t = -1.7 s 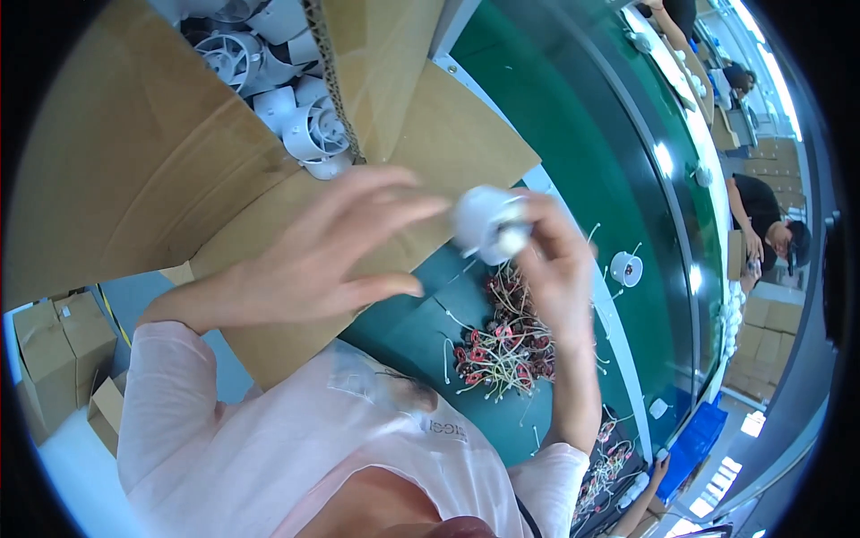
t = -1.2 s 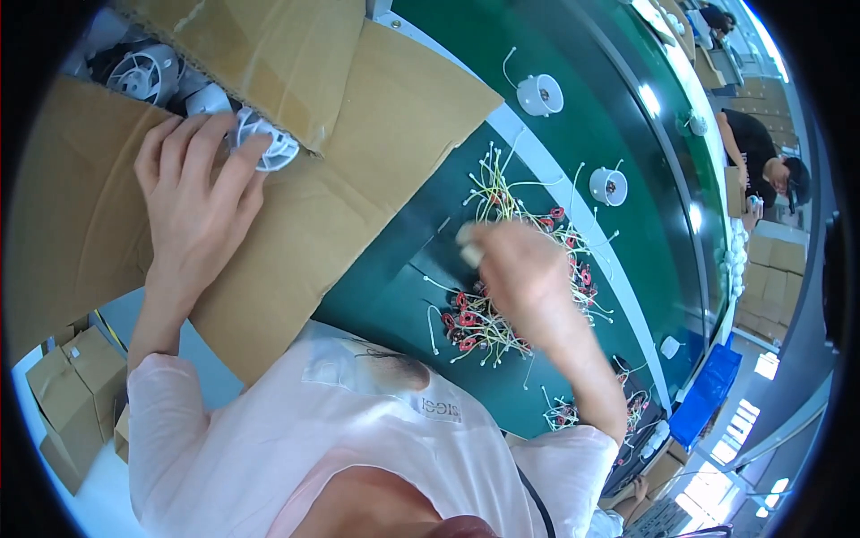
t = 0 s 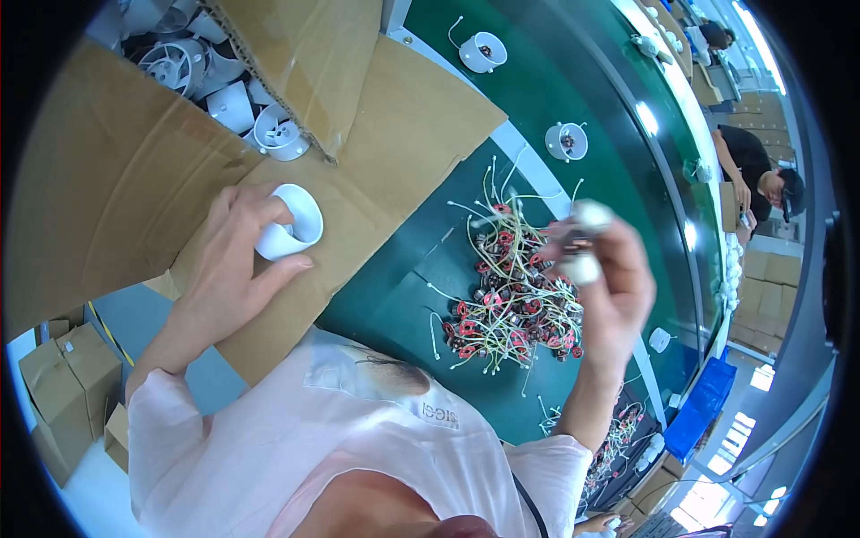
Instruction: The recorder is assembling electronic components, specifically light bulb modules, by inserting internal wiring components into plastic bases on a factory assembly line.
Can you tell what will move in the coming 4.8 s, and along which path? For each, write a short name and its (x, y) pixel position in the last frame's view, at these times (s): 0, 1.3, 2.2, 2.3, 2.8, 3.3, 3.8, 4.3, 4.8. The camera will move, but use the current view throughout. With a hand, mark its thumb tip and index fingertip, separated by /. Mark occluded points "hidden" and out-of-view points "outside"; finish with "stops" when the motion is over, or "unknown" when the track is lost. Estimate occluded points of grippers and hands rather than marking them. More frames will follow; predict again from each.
white plastic housing: (288, 222) (395, 202) (386, 207) (382, 205) (385, 223) (387, 229) (377, 222) (384, 218) (534, 128)
wired coil component: (576, 243) (571, 200) (482, 188) (421, 217) (415, 232) (391, 233) (377, 227) (384, 218) (539, 127)
left hand: (284, 267)/(297, 211) (389, 239)/(409, 167) (395, 245)/(406, 148) (387, 241)/(397, 144) (383, 255)/(406, 179) (386, 247)/(408, 183) (390, 251)/(400, 177) (396, 246)/(403, 176) (277, 191)/(270, 150)
right hand: (575, 252)/(581, 212) (596, 227)/(581, 166) (493, 214)/(491, 149) (455, 231)/(454, 171) (434, 236)/(439, 200) (420, 241)/(419, 210) (418, 238)/(403, 212) (407, 233)/(414, 208) (558, 133)/(562, 120)

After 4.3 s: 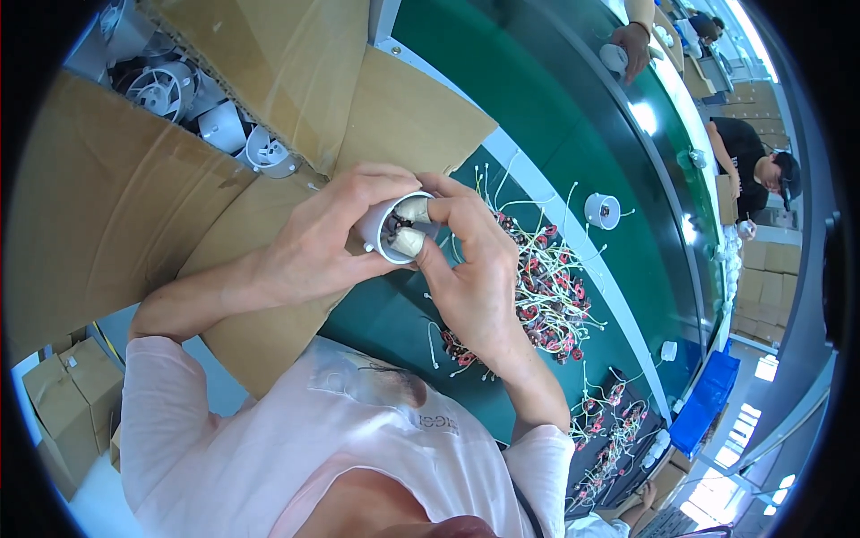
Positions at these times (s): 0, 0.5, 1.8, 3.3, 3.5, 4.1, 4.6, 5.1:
white plastic housing: (396, 226) (533, 138) (504, 98) (504, 98) (504, 98) hidden hidden hidden
white plastic housing: (270, 152) (280, 151) (404, 200) (435, 198) (435, 197) (442, 190) (429, 176) (435, 195)
wired coil component: (398, 226) (539, 136) (508, 95) (508, 95) (508, 95) hidden hidden hidden
wired coil component: hidden hidden hidden (580, 166) (561, 155) (483, 102) (476, 170) (448, 200)
left hand: (404, 255)/(413, 185) (282, 200)/(277, 157) (387, 244)/(429, 166) (427, 242)/(456, 170) (427, 245)/(456, 168) (436, 240)/(457, 166) (430, 237)/(452, 149) (421, 222)/(454, 158)
right hand: (414, 242)/(422, 217) (555, 142)/(559, 129) (546, 233)/(536, 200) (599, 175)/(588, 134) (573, 161)/(562, 115) (504, 118)/(478, 72) (472, 193)/(474, 144) (455, 217)/(459, 180)

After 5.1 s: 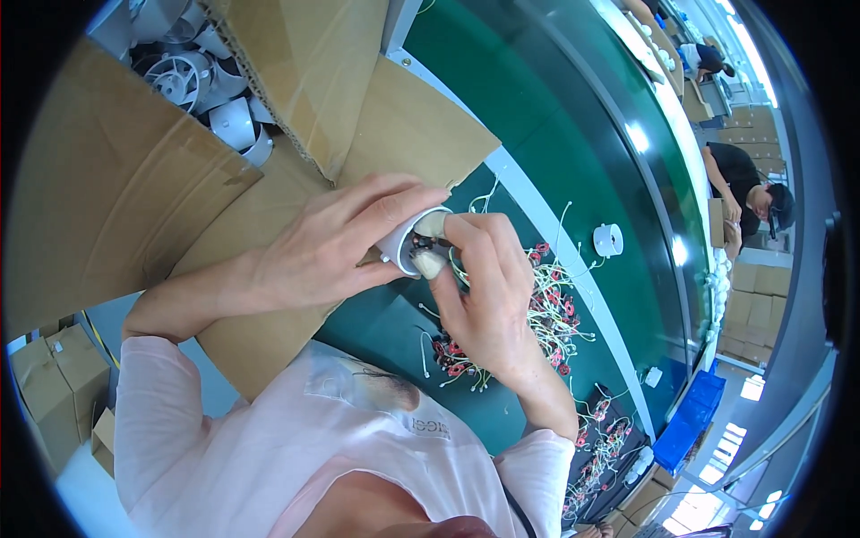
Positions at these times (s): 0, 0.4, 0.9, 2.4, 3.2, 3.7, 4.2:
white plastic housing: (413, 241) (414, 229) (511, 184) (440, 48) (440, 48) (440, 48) hidden
white plastic housing: hidden hidden hidden (260, 247) (376, 241) (384, 221) (379, 226)
wired coil component: (427, 245) (417, 231) hidden (443, 47) (443, 47) hidden hidden
wired coil component: hidden hidden hidden (506, 253) (477, 322) (441, 299) (441, 294)
left hand: (399, 262)/(437, 198) (401, 256)/(435, 189) (321, 257)/(332, 213) (254, 279)/(286, 232) (376, 269)/(400, 202) (382, 256)/(402, 174) (375, 262)/(387, 185)
right hand: (435, 260)/(441, 224) (441, 242)/(445, 212) (526, 199)/(534, 180) (506, 259)/(504, 240) (501, 329)/(469, 306) (470, 305)/(438, 285) (466, 302)/(440, 281)

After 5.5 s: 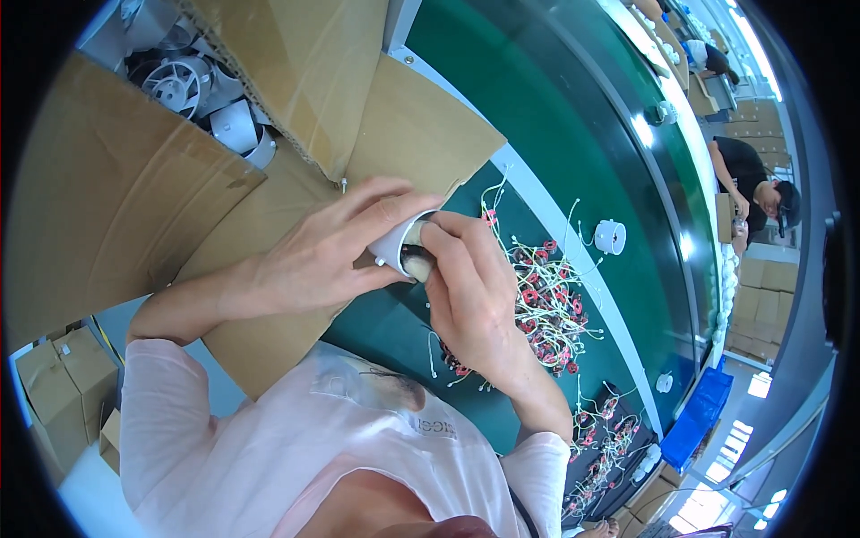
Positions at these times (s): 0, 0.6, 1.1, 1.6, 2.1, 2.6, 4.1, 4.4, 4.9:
white plastic housing: (404, 245) (406, 233) (402, 207) (390, 204) (391, 201) (570, 185) (525, 115) stops
white plastic housing: hidden hidden hidden hidden hidden hidden (299, 194) (324, 248) (384, 230)
wired coil component: (415, 252) (409, 236) (405, 203) (392, 199) (395, 203) (579, 185) (529, 115) stops
wired coil component: hidden hidden hidden hidden hidden hidden (519, 244) (559, 262) (515, 242)
left hand: (397, 268)/(433, 203) (405, 267)/(428, 195) (398, 236)/(423, 167) (385, 235)/(411, 163) (388, 236)/(416, 162) (276, 185)/(298, 152) (277, 220)/(302, 172) (313, 291)/(333, 191) (391, 276)/(411, 177)
right hand: (425, 262)/(422, 231) (439, 240)/(429, 212) (439, 221)/(441, 189) (420, 218)/(421, 185) (423, 224)/(411, 193) (575, 199)/(579, 182) (517, 258)/(515, 217) (564, 290)/(555, 231) (509, 276)/(535, 218)

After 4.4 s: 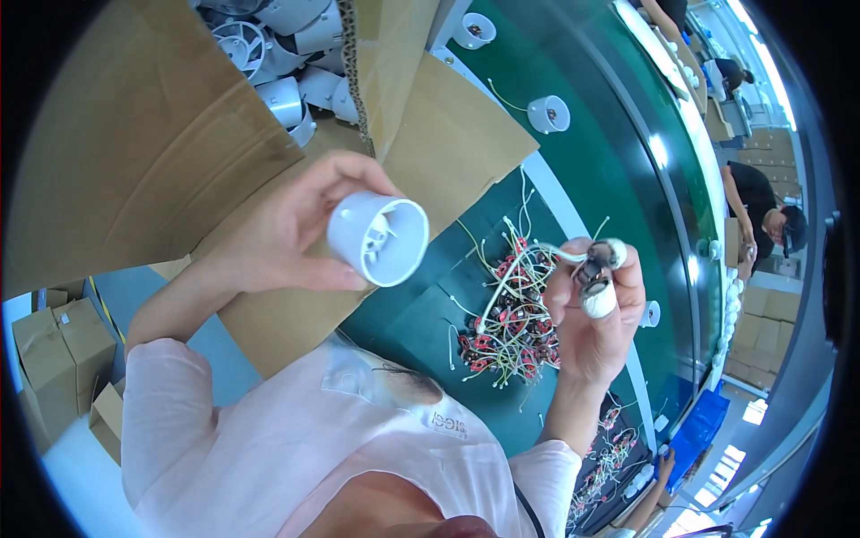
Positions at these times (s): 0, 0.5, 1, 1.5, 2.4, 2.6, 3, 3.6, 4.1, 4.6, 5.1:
white plastic housing: (379, 239) (435, 226) (434, 215) (436, 199) (449, 229) (438, 211) (443, 211) (446, 206) (620, 211) (614, 187) (614, 187)
wired coil component: (591, 270) (572, 244) (537, 230) (487, 246) (483, 230) (495, 214) (466, 219) (456, 204) (628, 213) (624, 194) (624, 194)
left hand: (364, 279)/(392, 186) (433, 271)/(458, 180) (436, 271)/(451, 180) (432, 259)/(458, 157) (422, 272)/(469, 205) (419, 250)/(463, 189) (427, 249)/(472, 182) (436, 243)/(471, 173) (316, 145)/(335, 115) (349, 111)/(363, 95) (330, 227)/(363, 195)
right hand: (594, 296)/(590, 243) (551, 279)/(574, 230) (504, 270)/(538, 237) (470, 272)/(489, 250) (472, 268)/(476, 224) (478, 249)/(489, 210) (467, 242)/(472, 205) (469, 226)/(474, 194) (628, 223)/(631, 210) (551, 261)/(546, 239) (536, 230)/(534, 209)

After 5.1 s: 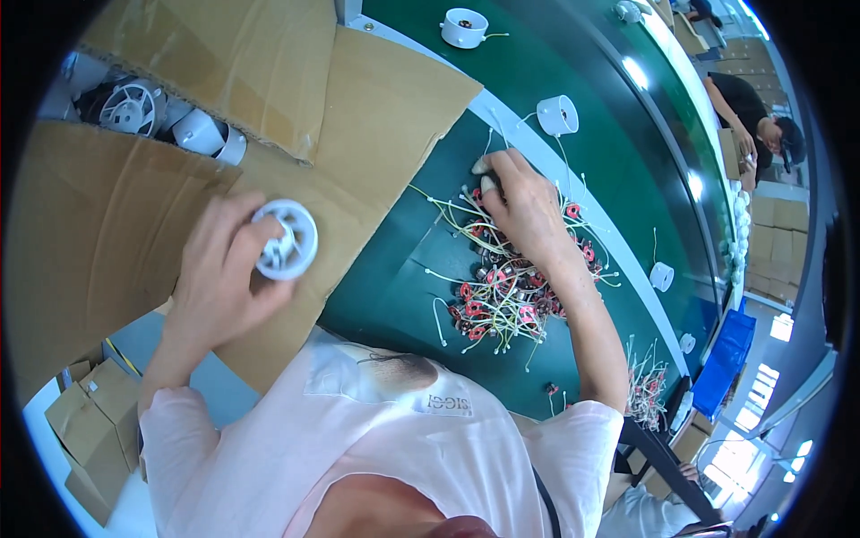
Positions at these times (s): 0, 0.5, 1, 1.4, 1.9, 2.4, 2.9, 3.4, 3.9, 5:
white plastic housing: (282, 239) (468, 360) (588, 248) (565, 192) (552, 200) (494, 272) (453, 342) (648, 297) (610, 317) (472, 409)
wired coil component: (486, 174) (628, 315) (615, 280) (600, 243) (610, 252) (637, 305) (626, 391) (589, 408) (588, 377) (642, 329)
pile of wired coil components: (511, 272) (511, 272) (502, 290) stops
pile of wired coil components: (644, 390) (644, 390) (644, 390) (644, 390) (644, 390) (644, 390) (644, 390) (584, 341) (558, 344) (573, 366)
left hand: (269, 260)/(283, 222) (441, 356)/(497, 339) (571, 263)/(606, 227) (566, 225)/(561, 172) (551, 233)/(551, 182) (481, 303)/(528, 244) (426, 346)/(490, 326) (643, 316)/(652, 290) (601, 334)/(613, 314) (458, 427)/(482, 395)
right hand: (494, 187)/(487, 165) (637, 320)/(644, 311) (573, 238)/(578, 221) (604, 248)/(610, 233) (614, 259)/(617, 242) (649, 329)/(636, 272) (609, 391)/(623, 384) (587, 405)/(593, 403) (591, 386)/(594, 380) (640, 332)/(651, 324)

